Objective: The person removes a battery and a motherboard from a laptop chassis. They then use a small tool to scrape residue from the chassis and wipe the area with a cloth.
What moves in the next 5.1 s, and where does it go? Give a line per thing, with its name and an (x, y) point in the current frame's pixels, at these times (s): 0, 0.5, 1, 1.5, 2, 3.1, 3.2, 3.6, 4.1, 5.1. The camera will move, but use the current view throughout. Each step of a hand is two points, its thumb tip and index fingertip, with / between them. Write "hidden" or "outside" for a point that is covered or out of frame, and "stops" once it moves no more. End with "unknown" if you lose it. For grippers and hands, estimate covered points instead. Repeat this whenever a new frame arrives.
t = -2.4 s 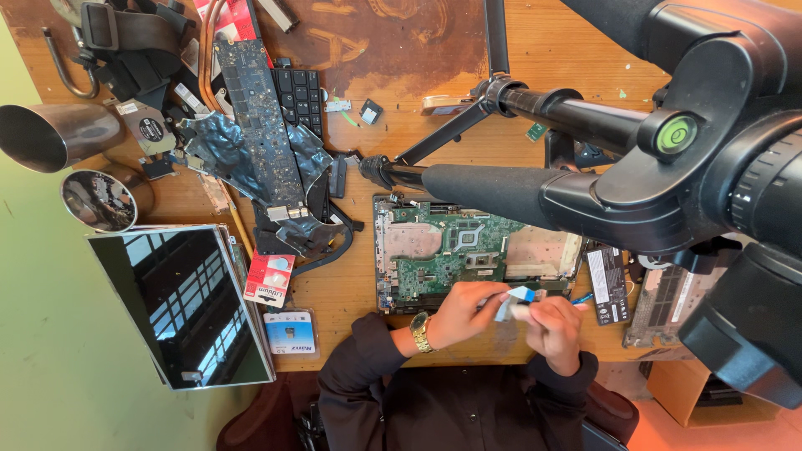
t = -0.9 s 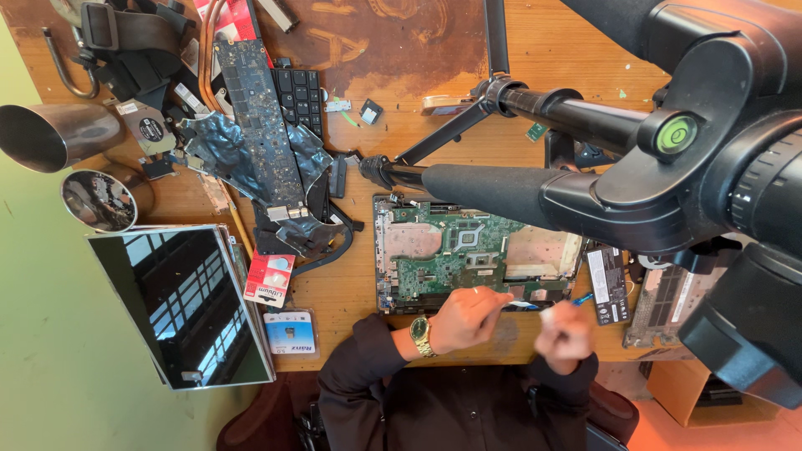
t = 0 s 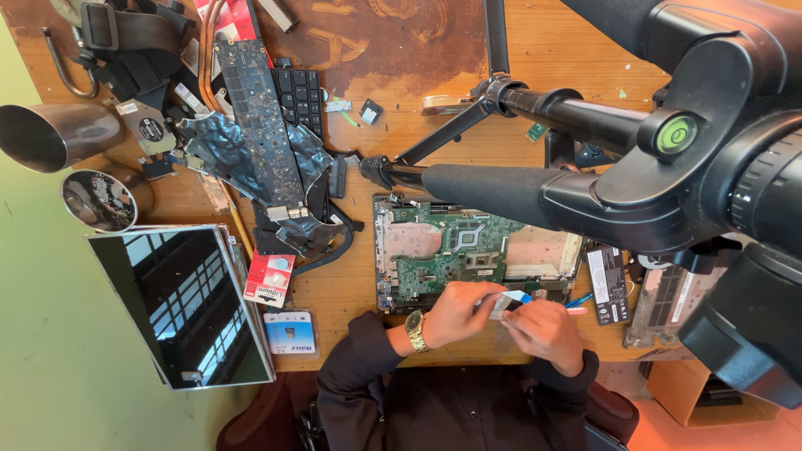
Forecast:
white ribbon cable with small board: (509, 302) (503, 328) (482, 314) (488, 289) (496, 291) (497, 284) (497, 284) (498, 287) (501, 293) (499, 284)
pink and white toothbrush: (570, 312) (535, 319) (545, 301) (644, 268) (647, 272) (696, 283) (695, 284) (663, 326) (651, 305) (646, 302)
black laptop battery: (608, 286) (608, 286) (608, 286) (611, 282) (643, 281) (658, 297) stops
left hand: (495, 297)/(502, 291) (501, 314)/(508, 309) (494, 300)/(492, 310) (488, 279)/(486, 283) (492, 290)/(489, 287) (489, 283)/(495, 269) (489, 283)/(496, 271) (490, 284)/(494, 274) (494, 290)/(497, 283) (490, 284)/(488, 282)
right hand: (508, 322)/(515, 320) (528, 321)/(535, 321) (532, 303)/(538, 304) (638, 272)/(645, 265) (628, 270)/(657, 265) (696, 280)/(705, 273) (681, 290)/(691, 283) (605, 283)/(617, 277) (600, 265)/(612, 261) (640, 303)/(665, 298)

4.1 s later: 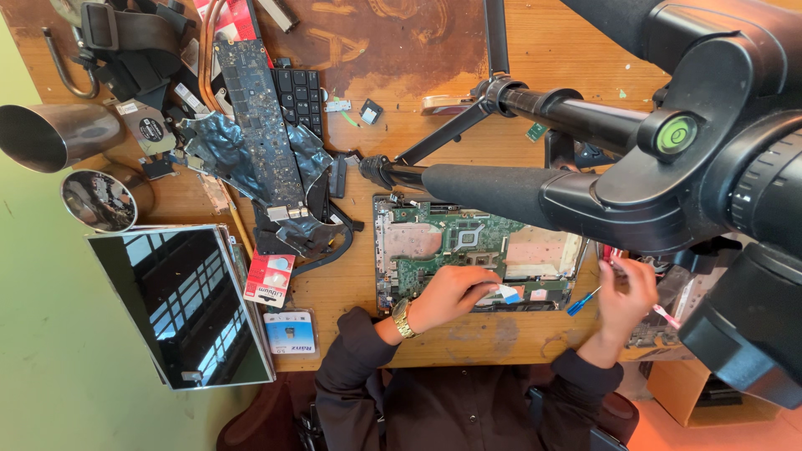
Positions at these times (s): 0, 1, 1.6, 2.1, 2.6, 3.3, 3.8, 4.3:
white ribbon cable with small board: (503, 293) (500, 284) (500, 283) (530, 267) (513, 312) (523, 249) (527, 240) (527, 240)
pink and white toothbrush: (653, 304) (648, 302) (611, 286) stops
thin metal scraping tool: (602, 292) (602, 292) (601, 288) (600, 283) (582, 299) (552, 276) (613, 310) (565, 297)
left hand: (495, 290)/(498, 283) (491, 284)/(490, 282) (491, 283)/(488, 280) (521, 275)/(523, 265) (532, 284)/(532, 277) (525, 299)/(531, 280) (530, 288)/(531, 254) (527, 286)/(531, 253)
right hand: (601, 265)/(613, 261) (641, 303)/(666, 298) (582, 264)/(587, 262) (606, 269)/(613, 264) (555, 302)/(580, 295) (543, 253)/(555, 252) (618, 315)/(606, 299) (554, 280)/(565, 282)

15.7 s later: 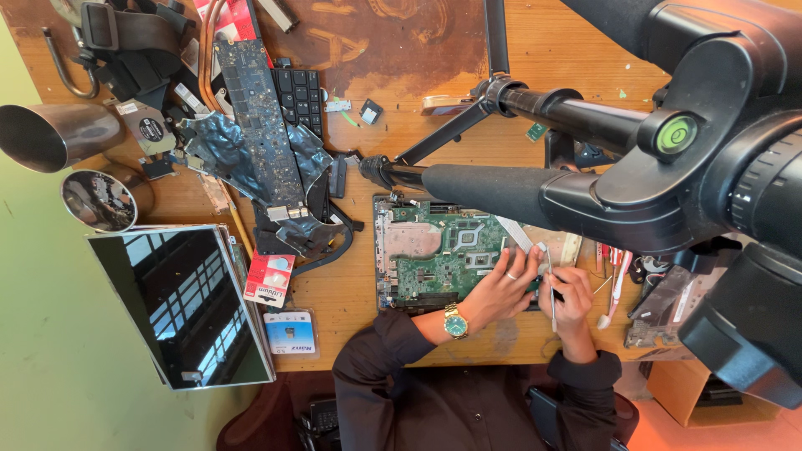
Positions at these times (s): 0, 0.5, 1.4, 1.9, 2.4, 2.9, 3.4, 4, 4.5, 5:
white ribbon cable with small board: (519, 234) (517, 234) (517, 234) (518, 234) (518, 234) (518, 234) (517, 234) (518, 235) (518, 241) (489, 291)
thin metal scraping tool: (551, 292) (555, 294) (565, 297) (564, 296) (560, 293) (559, 293) (558, 291) (563, 287) (632, 299) (625, 275)
left hand: (532, 292)/(537, 252) (532, 292)/(537, 252) (532, 291)/(538, 252) (532, 292)/(537, 251) (532, 291)/(537, 252) (532, 292)/(537, 252) (532, 292)/(536, 253) (532, 292)/(536, 253) (531, 285)/(532, 255) (512, 326)/(521, 315)
right hand: (546, 273)/(552, 279) (548, 273)/(556, 282) (552, 273)/(563, 282) (555, 271)/(562, 278) (551, 273)/(559, 280) (549, 270)/(559, 279) (546, 271)/(556, 277) (551, 267)/(562, 271) (631, 276)/(637, 275) (660, 286)/(659, 263)

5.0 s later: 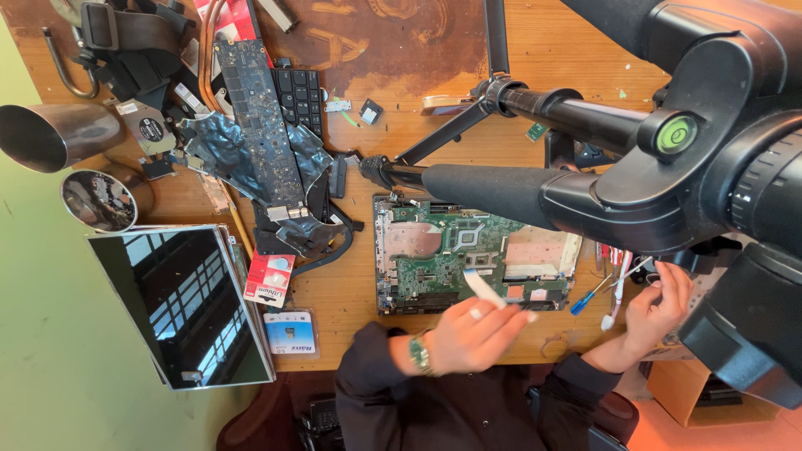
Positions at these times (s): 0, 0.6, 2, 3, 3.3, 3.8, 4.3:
white ribbon cable with small board: (487, 291) (495, 267) stops
left hand: (511, 325)/(519, 314) (495, 250)/(496, 245) (499, 246)/(491, 245) (498, 246)/(494, 242) (496, 250)/(495, 243) (496, 248)/(497, 241) (497, 245)/(497, 236)
right hand: (659, 286)/(658, 263) (542, 259)/(536, 252) (541, 259)/(530, 251) stops

